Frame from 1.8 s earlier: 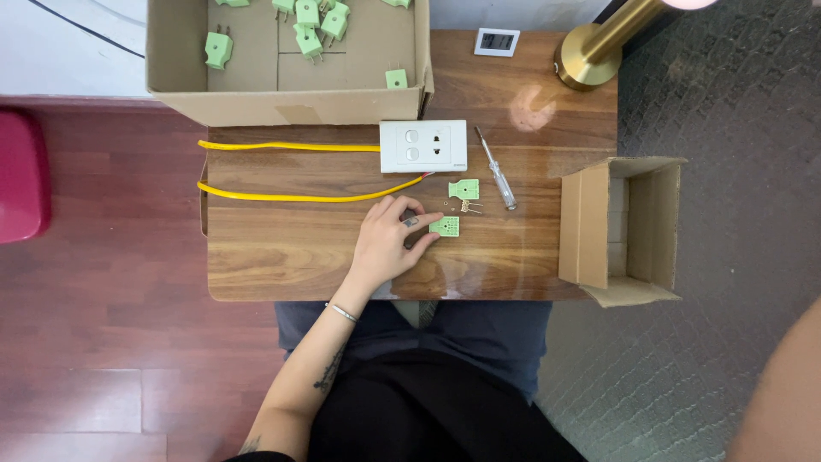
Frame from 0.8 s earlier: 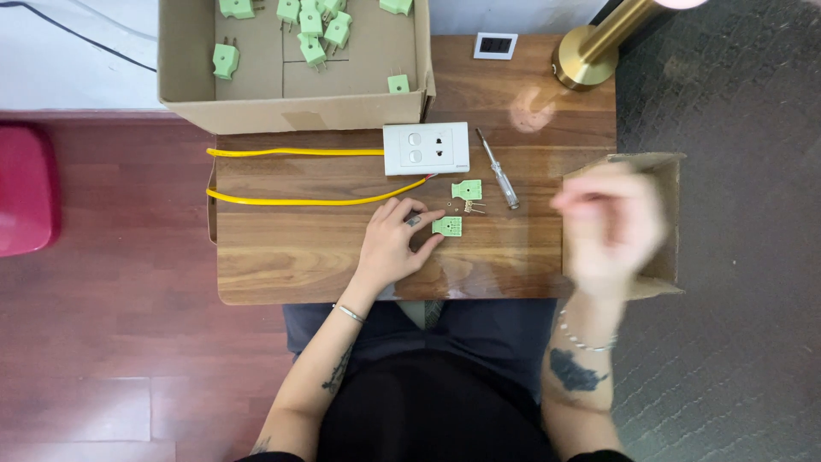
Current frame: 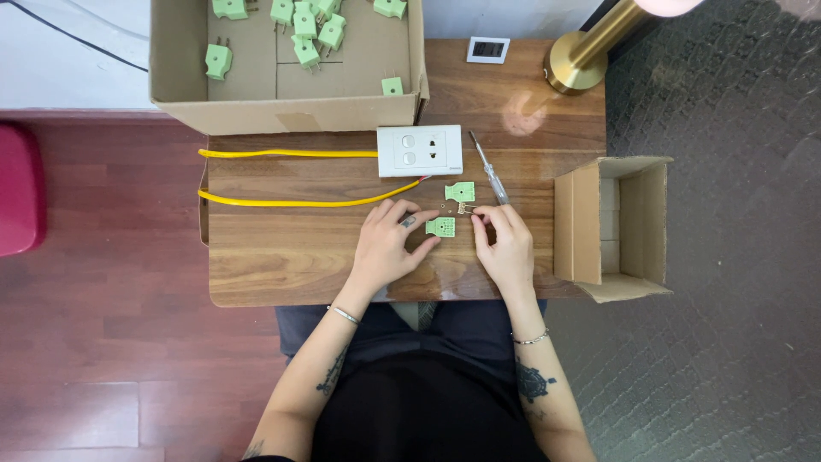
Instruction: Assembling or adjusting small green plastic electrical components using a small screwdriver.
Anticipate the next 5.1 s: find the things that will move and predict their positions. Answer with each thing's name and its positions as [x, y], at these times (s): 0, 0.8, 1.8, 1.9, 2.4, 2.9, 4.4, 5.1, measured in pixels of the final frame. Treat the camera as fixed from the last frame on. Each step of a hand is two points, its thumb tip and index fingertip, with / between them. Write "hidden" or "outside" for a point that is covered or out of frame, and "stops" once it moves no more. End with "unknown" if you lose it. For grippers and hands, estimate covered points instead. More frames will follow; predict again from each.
green plug cover shell: [460, 191] [460, 191] [460, 191] [460, 191] [460, 191] [460, 191] [470, 210] [471, 207]
metal plug prong: [467, 212] [455, 230] stops
metal plug prong: [467, 205] [467, 205] [468, 203] [468, 202] [458, 221] stops
right hand: [475, 217]/[474, 215] [462, 231]/[462, 233] [478, 213]/[475, 204] [479, 211]/[475, 204] [467, 221]/[465, 221] [463, 223]/[462, 224] [483, 215]/[473, 207] [479, 214]/[481, 199]

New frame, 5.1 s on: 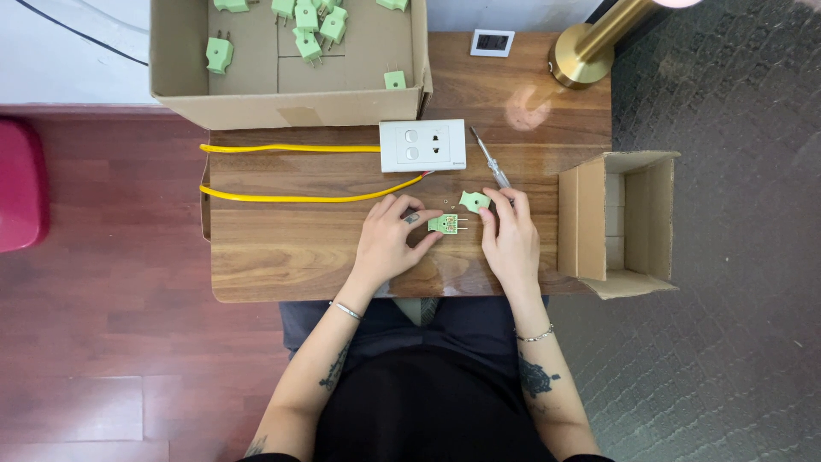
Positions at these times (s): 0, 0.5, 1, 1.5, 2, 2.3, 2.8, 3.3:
green plug cover shell: [475, 201] [477, 202] [453, 223] [444, 223] stops
right hand: [483, 208]/[485, 193] [476, 214]/[485, 195] [454, 235]/[459, 213] [447, 234]/[449, 213] [448, 233]/[448, 213] [448, 235]/[449, 218] [454, 229]/[452, 225] [451, 230]/[451, 217]

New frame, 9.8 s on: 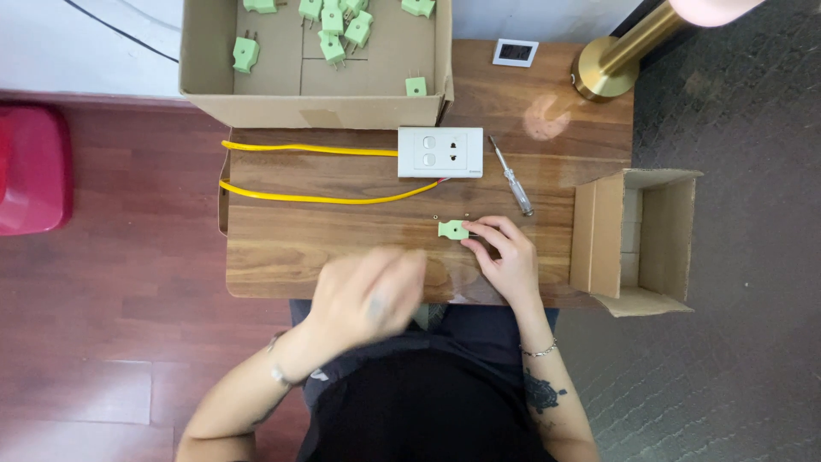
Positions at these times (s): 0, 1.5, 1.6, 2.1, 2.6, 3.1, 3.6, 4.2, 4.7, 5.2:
metal plug prong: hidden hidden hidden [473, 234] hidden hidden hidden [473, 242] [474, 247] [469, 206]
metal plug prong: hidden hidden hidden hidden hidden hidden hidden [475, 233] [476, 238] [463, 200]
left hand: [413, 295]/[399, 300] [434, 220]/[432, 217] [434, 220]/[432, 216] [445, 231]/[446, 226] [451, 233]/[450, 232] [450, 236]/[451, 230] [453, 241]/[453, 233] [445, 240]/[456, 234] [446, 239]/[456, 236] [445, 230]/[446, 213]
right hand: [463, 238]/[464, 225] [464, 238]/[465, 221] [464, 238]/[466, 221] [465, 239]/[466, 221] [466, 239]/[467, 221] [466, 238]/[467, 221] [466, 238]/[467, 221] [461, 244]/[466, 221] [461, 251]/[467, 231] [482, 232]/[479, 213]

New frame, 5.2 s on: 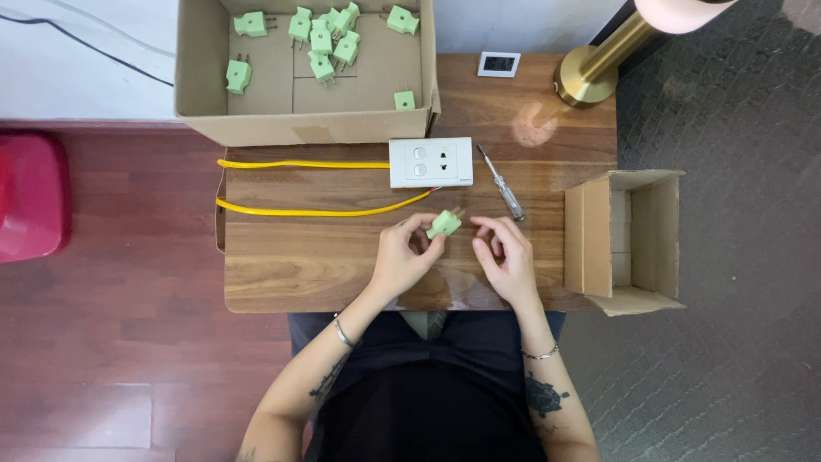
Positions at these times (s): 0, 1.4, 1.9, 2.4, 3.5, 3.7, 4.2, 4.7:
clear-handled screwdriver: [500, 182] [500, 182] [500, 182] [500, 182] [500, 182] [500, 182] [501, 187] [515, 219]
tiny metal screw: hidden [455, 227] [451, 230] [451, 228] [451, 225] [447, 220] stops
right hand: [476, 240]/[471, 221] [460, 226]/[454, 226] [456, 227]/[451, 230] [456, 226]/[453, 228] [458, 228]/[456, 226] [480, 217]/[477, 212] [504, 208]/[518, 206] [519, 231]/[527, 225]

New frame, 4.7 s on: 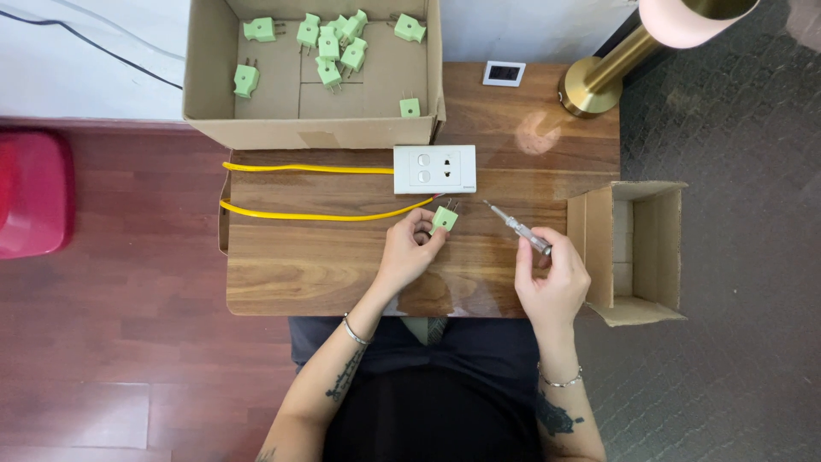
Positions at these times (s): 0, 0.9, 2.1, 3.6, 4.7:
clear-handled screwdriver: [518, 227] [479, 246] stops
right hand: [522, 240]/[529, 234] [490, 258]/[490, 254] [481, 257]/[484, 250] [484, 253]/[485, 239] [482, 258]/[484, 253]

